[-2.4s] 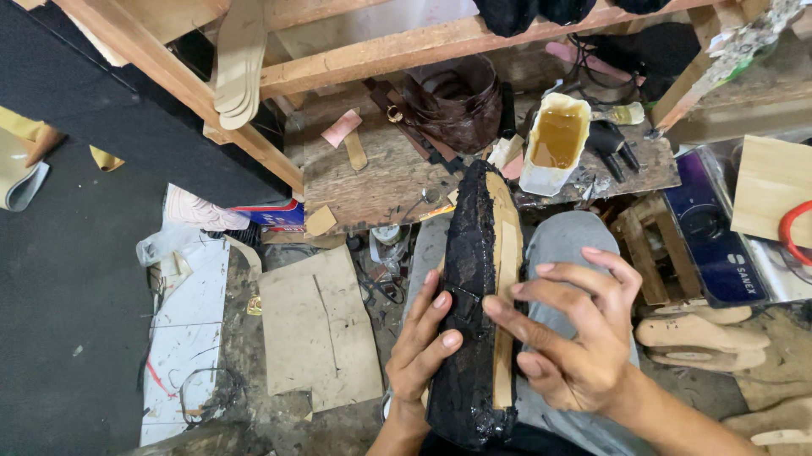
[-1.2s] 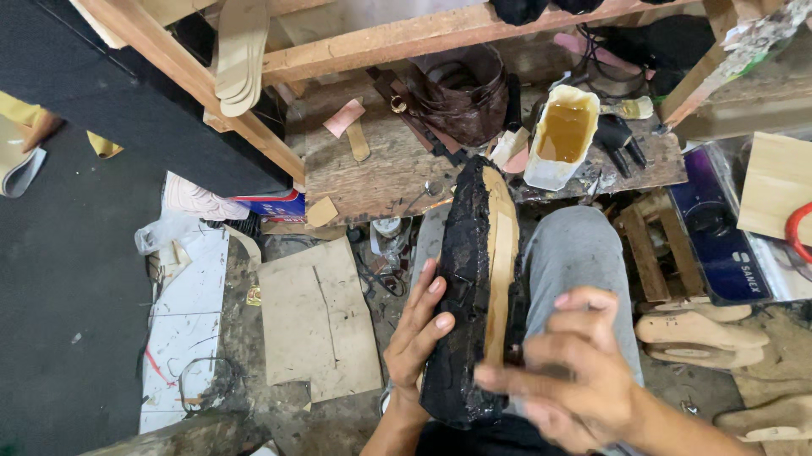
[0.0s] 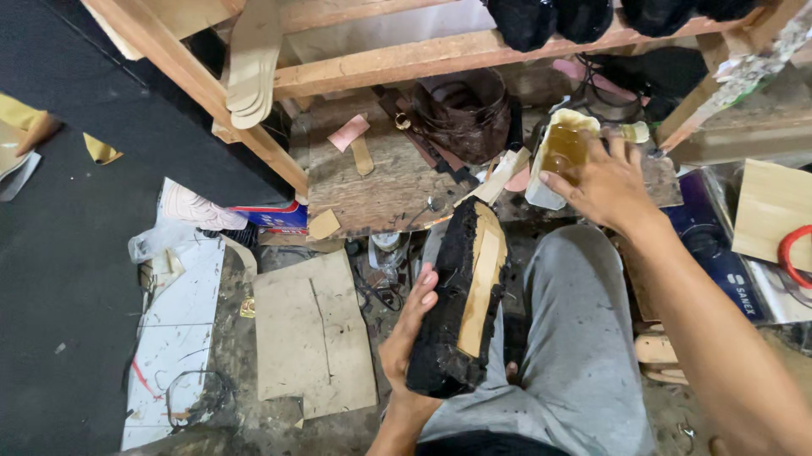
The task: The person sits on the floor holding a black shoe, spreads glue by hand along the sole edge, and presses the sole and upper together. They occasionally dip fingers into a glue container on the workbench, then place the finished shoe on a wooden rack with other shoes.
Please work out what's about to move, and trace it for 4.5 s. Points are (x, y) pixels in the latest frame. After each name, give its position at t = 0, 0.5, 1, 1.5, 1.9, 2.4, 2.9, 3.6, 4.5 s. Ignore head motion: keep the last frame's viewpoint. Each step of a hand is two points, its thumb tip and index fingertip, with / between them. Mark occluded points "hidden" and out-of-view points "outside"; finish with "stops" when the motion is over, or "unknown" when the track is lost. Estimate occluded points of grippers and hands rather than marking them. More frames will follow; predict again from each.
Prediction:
black shoe with gold buckle on a last: (462, 299) (475, 290) (477, 300) (481, 317) (483, 331) (486, 352) (483, 351) (483, 353) (481, 364)
left hand: (459, 338)/(438, 290) (484, 332)/(460, 290) (488, 341)/(463, 289) (490, 350)/(469, 291) (490, 359)/(475, 296) (499, 379)/(485, 318) (507, 390)/(490, 322) (455, 342)/(443, 295) (440, 323)/(451, 293)
right hand: (530, 167)/(549, 155) (571, 367)/(504, 318) (564, 382)/(504, 329) (562, 381)/(498, 328) (554, 374)/(491, 331) (555, 384)/(497, 323) (542, 391)/(496, 332) (522, 353)/(486, 288) (500, 350)/(487, 297)

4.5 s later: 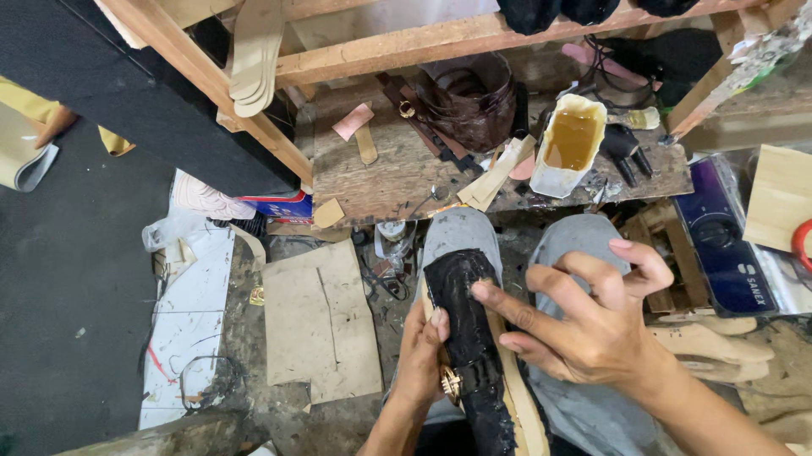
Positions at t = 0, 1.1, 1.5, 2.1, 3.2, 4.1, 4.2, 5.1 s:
black shoe with gold buckle on a last: (482, 352) (476, 357) (472, 352) (451, 323) (457, 310) (456, 310) (459, 313) (451, 314)
left hand: (441, 311)/(454, 281) (430, 307)/(461, 294) (419, 298)/(455, 283) (408, 281)/(468, 278) (421, 265)/(470, 276) (429, 268)/(473, 276) (429, 269)/(470, 276) (426, 279)/(463, 267)
right hand: (499, 337)/(486, 285) (508, 380)/(485, 334) (489, 359)/(471, 304) (533, 151)/(552, 143) (500, 388)/(461, 346) (495, 376)/(459, 346) (470, 383)/(455, 332) (512, 327)/(486, 315)

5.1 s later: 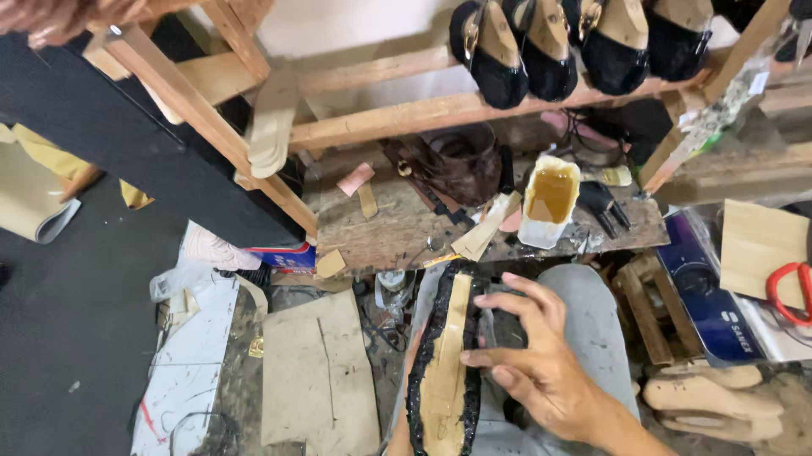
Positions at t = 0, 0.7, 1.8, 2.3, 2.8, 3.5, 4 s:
black shoe with gold buckle on a last: (445, 361) (603, 334) outside outside outside stops
left hand: (420, 326)/(456, 314) (510, 362)/(513, 309) outside outside outside (500, 316)/(473, 273) (502, 313)/(473, 270)
right hand: (498, 370)/(473, 358) (607, 256)/(624, 211) (599, 259)/(651, 208) (600, 270)/(641, 227) (605, 265)/(651, 221) outside unknown

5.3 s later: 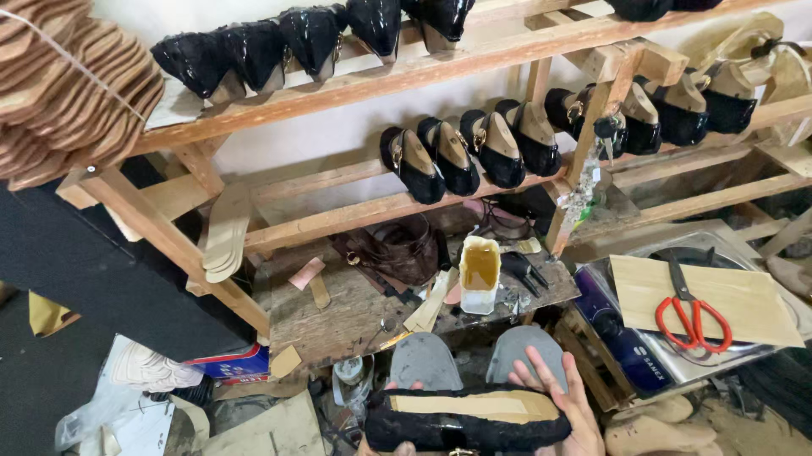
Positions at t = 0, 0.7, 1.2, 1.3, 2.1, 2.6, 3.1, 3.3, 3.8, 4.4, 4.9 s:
black shoe with gold buckle on a last: (466, 421) (373, 390) (409, 375) (423, 367) (438, 365) (439, 368) stops
left hand: (409, 428)/(394, 378) (363, 448)/(324, 408) (404, 437)/(385, 394) (416, 426)/(403, 389) (446, 440)/(439, 418) (446, 443)/(442, 426) (447, 441)/(442, 419) (447, 442)/(443, 419) (451, 439)/(444, 414) (456, 439)/(445, 411) (459, 440)/(445, 409)
right hand: (561, 392)/(567, 353) (508, 296)/(477, 277) (509, 295)/(482, 285) (508, 298)/(485, 282) outside/(464, 402) (511, 440)/(475, 405) outside/(475, 417) outside/(471, 422) outside/(473, 425) outside/(476, 423) outside/(473, 428)

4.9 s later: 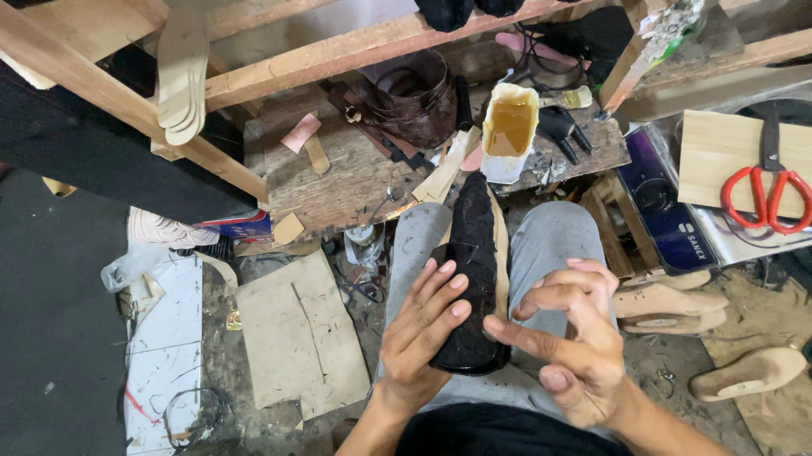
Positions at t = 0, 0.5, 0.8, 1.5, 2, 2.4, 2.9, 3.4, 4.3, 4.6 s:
black shoe with gold buckle on a last: (473, 276) (478, 287) (484, 294) (489, 312) (488, 327) (484, 330) (482, 336) (482, 339) (483, 336) (462, 327)
left hand: (478, 327)/(465, 301) (468, 331)/(469, 298) (470, 326)/(469, 292) (473, 341)/(473, 292) (474, 360)/(470, 290) (478, 370)/(466, 290) (482, 373)/(465, 288) (485, 379)/(466, 293) (437, 319)/(432, 267) (398, 276)/(450, 259)
right hand: (543, 373)/(496, 321) (525, 385)/(503, 335) (544, 382)/(505, 325) (538, 371)/(502, 321) (530, 375)/(501, 323) (534, 377)/(503, 317) (537, 374)/(494, 328) (519, 369)/(492, 324) (518, 331)/(480, 304) (511, 141)/(511, 111)

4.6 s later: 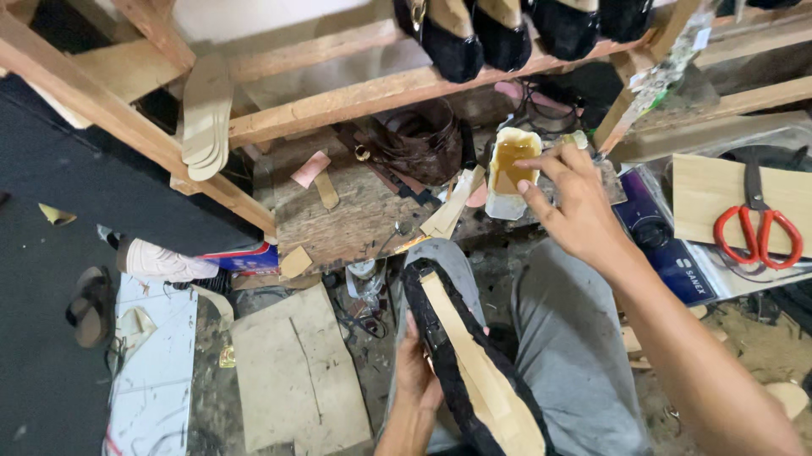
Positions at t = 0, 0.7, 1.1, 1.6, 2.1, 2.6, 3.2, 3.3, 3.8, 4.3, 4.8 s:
black shoe with gold buckle on a last: (472, 361) (459, 364) (465, 370) (468, 376) (466, 377) (469, 376) (471, 373) (473, 373) (470, 377) stops
left hand: (407, 309)/(458, 293) (414, 334)/(434, 298) (434, 350)/(436, 295) (441, 357)/(439, 308) (441, 351)/(437, 303) (446, 344)/(443, 299) (440, 334)/(451, 304) (439, 336)/(452, 307) (441, 337)/(447, 306) (445, 343)/(448, 312) (443, 348)/(443, 309)
right hand: (517, 181)/(516, 155) (529, 280)/(506, 262) (504, 380)/(468, 300) (527, 369)/(488, 303) (508, 373)/(483, 316) (508, 362)/(484, 307) (507, 359)/(491, 310) (504, 363)/(486, 318) (513, 376)/(490, 338) (514, 368)/(486, 328) (516, 355)/(489, 320)

